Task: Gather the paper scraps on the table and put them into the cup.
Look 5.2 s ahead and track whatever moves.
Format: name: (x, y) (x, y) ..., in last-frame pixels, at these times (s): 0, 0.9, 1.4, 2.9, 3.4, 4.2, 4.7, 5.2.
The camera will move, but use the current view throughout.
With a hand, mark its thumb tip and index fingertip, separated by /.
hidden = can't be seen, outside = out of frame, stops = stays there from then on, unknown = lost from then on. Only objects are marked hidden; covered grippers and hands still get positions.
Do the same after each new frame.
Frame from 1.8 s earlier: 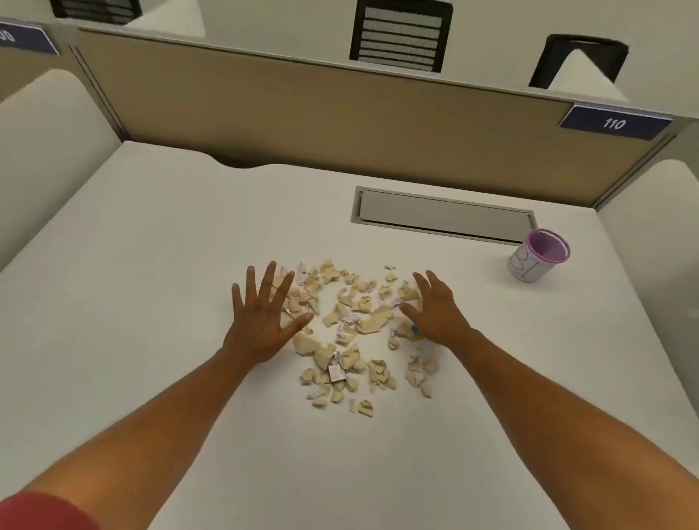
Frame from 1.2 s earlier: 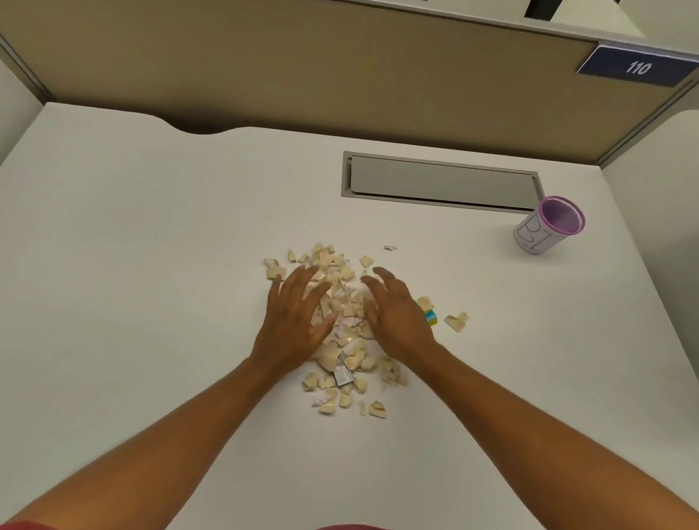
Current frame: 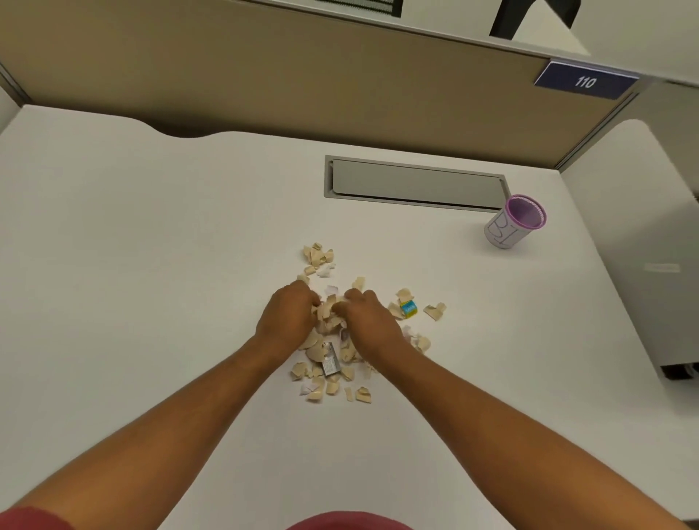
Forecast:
handful of paper scraps: (340, 309) (480, 254) (520, 205) hidden (518, 221) (518, 221) (518, 221) hidden
handful of paper scraps: (319, 310) (435, 255) (485, 230) (523, 213) (518, 221) (518, 221) (518, 221) hidden
left hand: (315, 310)/(317, 304) (457, 258)/(453, 252) (513, 228)/(508, 224) (548, 218)/(541, 193) (543, 201)/(553, 185) (365, 296)/(334, 278) (344, 310)/(338, 292) (328, 304)/(337, 285)
right hand: (356, 324)/(341, 311) (481, 256)/(474, 252) (523, 214)/(526, 199) (525, 287)/(522, 270) (525, 286)/(521, 270) (441, 288)/(429, 267) (375, 312)/(364, 302) (359, 317)/(351, 300)

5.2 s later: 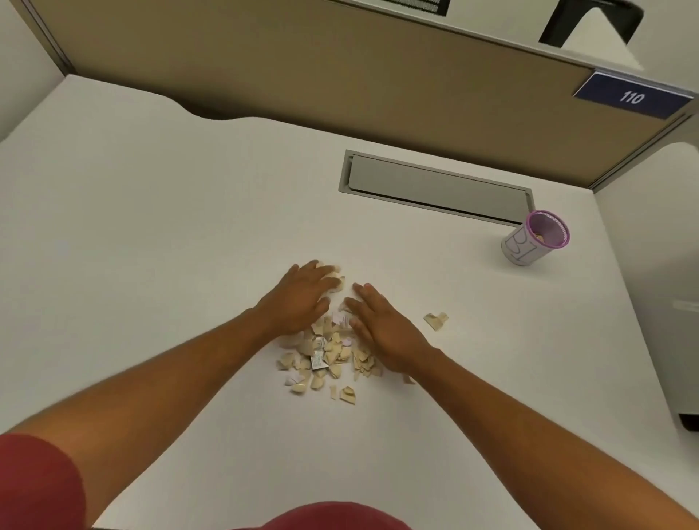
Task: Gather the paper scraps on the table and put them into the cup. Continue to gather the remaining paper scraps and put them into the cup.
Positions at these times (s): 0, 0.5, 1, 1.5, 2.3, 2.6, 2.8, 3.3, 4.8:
handful of paper scraps: hidden hidden (351, 324) (451, 301) (551, 228) (557, 231) (564, 237) (564, 237) hidden
handful of paper scraps: hidden hidden (306, 320) (409, 271) (534, 227) (531, 226) (534, 224) (555, 227) (549, 230)
left hand: (326, 299)/(338, 281) (305, 362)/(310, 315) (295, 328)/(306, 318) (411, 287)/(407, 277) (537, 241)/(529, 233) (535, 238)/(525, 230) (538, 236)/(527, 229) (551, 219)/(549, 215) (360, 315)/(353, 301)
right hand: (354, 316)/(350, 298) (353, 358)/(327, 315) (353, 330)/(350, 322) (438, 298)/(436, 291) (541, 227)/(543, 218) (549, 230)/(547, 211) (553, 232)/(548, 209) (583, 273)/(572, 269) (449, 335)/(445, 306)

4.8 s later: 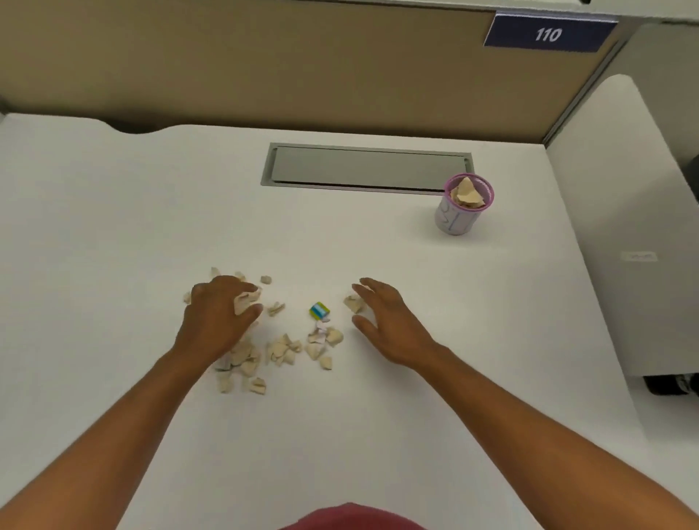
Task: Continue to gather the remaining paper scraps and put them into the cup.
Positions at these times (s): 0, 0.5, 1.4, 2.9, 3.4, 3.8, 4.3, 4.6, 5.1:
handful of paper scraps: hidden (265, 352) (267, 363) (460, 195) (467, 190) (458, 195) (472, 195) stops
handful of paper scraps: hidden hidden (223, 353) (412, 258) (421, 265) (416, 266) (418, 262) (427, 263) (431, 250)
left hand: (260, 306)/(256, 293) (206, 332)/(227, 319) (218, 357)/(226, 354) (413, 259)/(411, 263) (422, 269)/(421, 269) (415, 269)/(414, 270) (418, 264)/(417, 266) (426, 265)/(426, 266) (429, 253)/(430, 252)
right hand: (358, 316)/(358, 287) (279, 358)/(294, 323) (276, 370)/(270, 364) (458, 206)/(467, 183) (478, 192)/(468, 173) (458, 203)/(459, 193) (496, 167)/(484, 163) (474, 183)/(465, 179) (477, 178)/(470, 175)

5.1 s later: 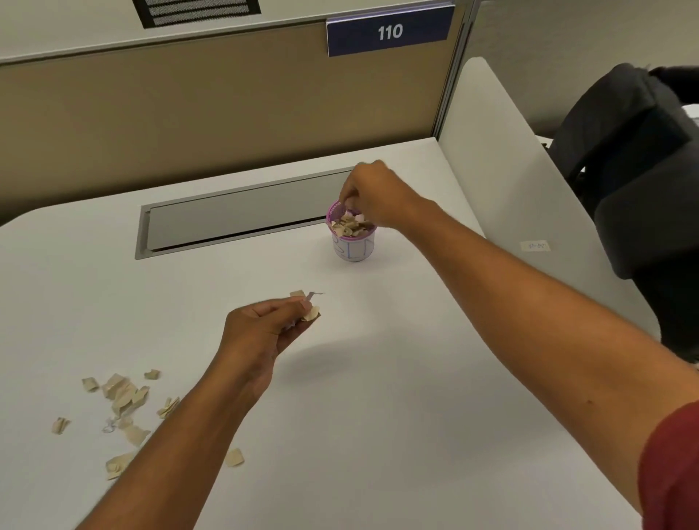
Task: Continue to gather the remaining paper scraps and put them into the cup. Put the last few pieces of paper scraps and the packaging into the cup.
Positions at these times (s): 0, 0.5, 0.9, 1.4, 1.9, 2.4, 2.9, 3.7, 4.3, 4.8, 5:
handful of paper scraps: (308, 306) (353, 221) (359, 220) (361, 220) (354, 220) (354, 220) (354, 220) hidden hidden hidden hidden
handful of paper scraps: hidden hidden hidden hidden hidden hidden (111, 414) (111, 414) (111, 414) (115, 424) (142, 416)
left hand: (307, 309)/(308, 307) (349, 210)/(351, 204) (363, 211)/(366, 201) (351, 229)/(349, 215) (326, 222)/(329, 219) (118, 420)/(113, 415) (126, 482)/(114, 461) (41, 410)/(60, 378) (42, 434)/(66, 397) (43, 491)/(54, 452) (76, 529)/(84, 490)
right hand: (352, 203)/(347, 200) (391, 297)/(390, 277) (397, 296)/(391, 276) (398, 297)/(392, 278) (397, 293)/(393, 280) (303, 399)/(301, 372) (160, 457)/(158, 433) (117, 418)/(131, 370) (92, 457)/(127, 380) (130, 446)/(119, 437) (137, 424)/(133, 419)

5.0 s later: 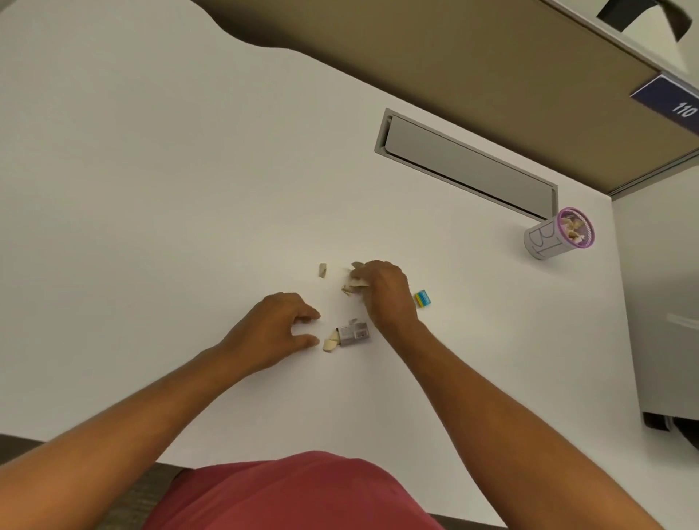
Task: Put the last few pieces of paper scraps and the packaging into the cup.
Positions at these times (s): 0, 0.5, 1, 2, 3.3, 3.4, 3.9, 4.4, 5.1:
handful of paper scraps: (356, 281) (388, 290) (383, 289) (365, 291) (365, 275) (368, 277) (380, 291) (407, 280) (580, 255)
handful of paper scraps: hidden hidden hidden hidden (354, 275) (355, 276) (338, 271) (331, 254) (540, 233)
left hand: (318, 337)/(318, 312) (330, 331)/(330, 323) (334, 280)/(349, 277) (334, 297)/(344, 262) (352, 288)/(366, 271) (351, 287)/(367, 275) (336, 278)/(330, 275) (332, 268)/(323, 263) (539, 246)/(529, 242)
right hand: (364, 285)/(353, 279) (392, 298)/(381, 287) (388, 301)/(377, 292) (362, 313)/(374, 273) (382, 288)/(369, 271) (383, 290)/(366, 281) (389, 295)/(389, 300) (400, 288)/(402, 282) (576, 260)/(575, 252)

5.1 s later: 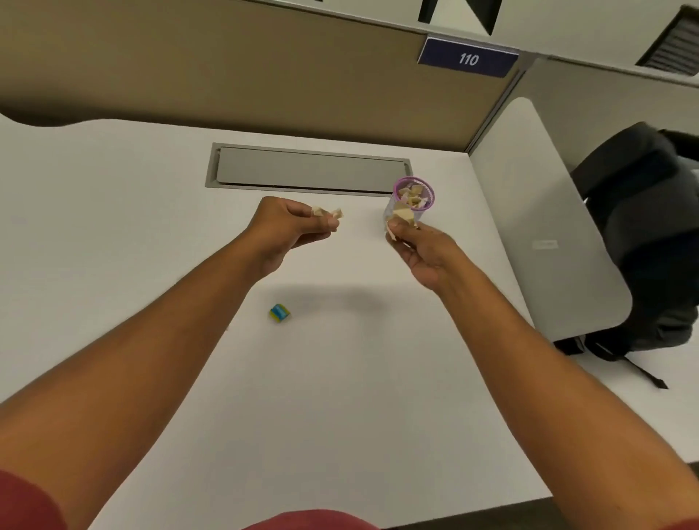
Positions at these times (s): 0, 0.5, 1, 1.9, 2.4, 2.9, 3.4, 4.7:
small grey-white packaging box: hidden hidden hidden hidden hidden hidden (188, 331) (434, 180)
blue and yellow wrapper: (280, 314) (280, 314) (280, 314) (280, 314) (280, 314) (280, 314) (280, 317) (436, 247)
handful of paper scraps: (402, 220) (402, 195) (404, 198) (414, 201) stops
handful of paper scraps: (327, 214) (387, 183) (391, 183) (416, 192) (420, 198) (413, 199) stops
left hand: (334, 227)/(329, 226) (396, 193)/(390, 190) (400, 192)/(395, 188) (425, 197)/(413, 188) (418, 194)/(408, 193) (374, 182)/(373, 182) (198, 354)/(192, 318) (419, 189)/(414, 176)
right hand: (390, 226)/(391, 219) (408, 200)/(411, 191) (412, 199)/(409, 183) (413, 261)/(410, 257) (404, 276)/(399, 275) (399, 279)/(396, 277) (271, 329)/(266, 317) (425, 232)/(432, 235)

